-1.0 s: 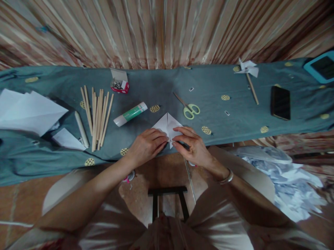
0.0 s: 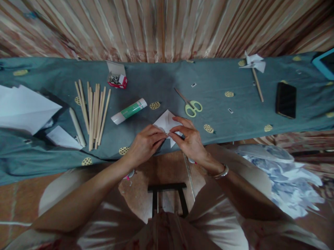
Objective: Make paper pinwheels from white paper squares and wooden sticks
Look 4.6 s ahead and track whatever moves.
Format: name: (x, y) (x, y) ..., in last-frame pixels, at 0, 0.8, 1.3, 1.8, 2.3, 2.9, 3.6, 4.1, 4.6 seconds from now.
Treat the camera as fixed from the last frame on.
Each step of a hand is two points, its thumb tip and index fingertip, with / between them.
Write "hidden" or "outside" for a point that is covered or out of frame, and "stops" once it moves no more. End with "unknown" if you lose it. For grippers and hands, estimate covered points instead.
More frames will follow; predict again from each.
right hand: (171, 133)/(169, 135) (170, 137)/(170, 136) (170, 137)/(169, 135) (170, 136)/(168, 135) (171, 139)/(170, 136) (171, 138)/(170, 135) (172, 138)/(169, 132) (174, 140)/(165, 133) (173, 141)/(163, 134)

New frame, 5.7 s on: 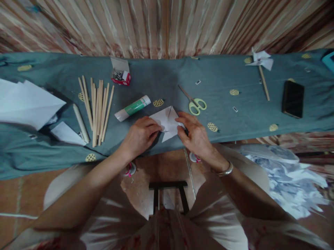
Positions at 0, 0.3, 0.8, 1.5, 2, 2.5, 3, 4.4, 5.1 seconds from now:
left hand: (158, 131)/(163, 130) (153, 131)/(159, 128) (164, 135)/(164, 134) (163, 143)/(165, 141) (163, 143)/(167, 140) (163, 143)/(167, 140) (163, 142)/(167, 140) (162, 139)/(166, 137) (162, 138)/(162, 134)
right hand: (180, 127)/(174, 122) (178, 130)/(172, 126) (176, 136)/(171, 126) (172, 136)/(170, 137) (171, 133)/(170, 136) (171, 133)/(170, 136) (170, 133)/(168, 134) (180, 128)/(169, 120) (179, 133)/(170, 129)

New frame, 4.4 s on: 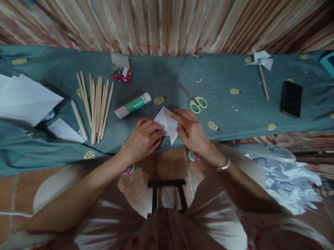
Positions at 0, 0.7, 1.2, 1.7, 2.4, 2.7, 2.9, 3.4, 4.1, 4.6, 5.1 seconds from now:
left hand: (162, 136)/(166, 135) (163, 136)/(162, 132) (164, 138)/(165, 136) (160, 138)/(163, 137) (161, 141)/(163, 141) (164, 142)/(169, 138) (164, 142)/(168, 139) stops
right hand: (180, 126)/(170, 117) (179, 131)/(170, 126) (178, 134)/(170, 129) (177, 139)/(172, 134) (175, 134)/(172, 137) (172, 132)/(169, 135) (170, 132)/(169, 134) stops

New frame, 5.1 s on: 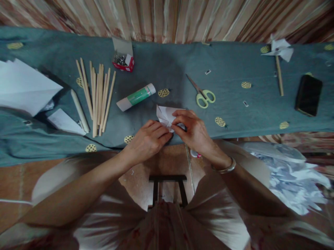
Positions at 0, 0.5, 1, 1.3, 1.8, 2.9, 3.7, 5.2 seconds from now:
left hand: (169, 137)/(171, 136) (169, 137)/(170, 136) (168, 137)/(170, 136) (169, 136)/(170, 137) (169, 136)/(170, 136) (156, 117)/(160, 117) (168, 133)/(166, 133) (170, 139)/(175, 136)
right hand: (174, 125)/(173, 127) (173, 125)/(170, 127) (173, 127)/(166, 127) (175, 131)/(164, 127) (176, 130)/(167, 126) (187, 121)/(182, 113) (182, 132)/(177, 122) (179, 130)/(177, 132)

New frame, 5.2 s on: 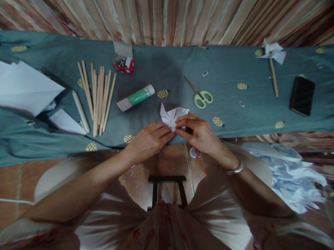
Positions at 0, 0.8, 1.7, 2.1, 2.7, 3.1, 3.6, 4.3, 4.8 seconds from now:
right hand: (177, 130)/(175, 131) (178, 125)/(178, 129) (178, 124)/(176, 128) (177, 124)/(177, 127) (176, 125)/(173, 123) (178, 127)/(170, 125) (180, 127)/(171, 123) (177, 126)/(170, 124) (174, 125)/(169, 125)

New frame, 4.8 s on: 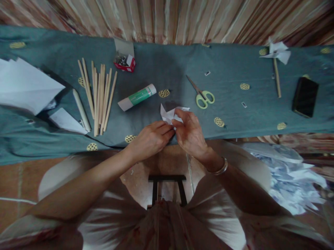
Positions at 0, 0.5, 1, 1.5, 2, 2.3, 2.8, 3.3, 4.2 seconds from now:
white paper square with diagonal cuts: (173, 117) (176, 118) (175, 118) (175, 118) (175, 117) (175, 116) (177, 105) (174, 106) (171, 103)
left hand: (172, 136)/(173, 134) (172, 136)/(173, 134) (171, 137)/(173, 134) (171, 136)/(173, 133) (171, 136)/(174, 133) (171, 134)/(176, 130) (174, 106)/(174, 105) (176, 105)/(172, 111) (173, 100)/(172, 103)
right hand: (176, 125)/(170, 125) (187, 120)/(185, 114) (182, 121)/(189, 114) (181, 121)/(187, 122) (178, 125)/(183, 110) (178, 123)/(182, 110) (179, 112)/(182, 102) (176, 112)/(179, 104) (172, 114)/(175, 112)

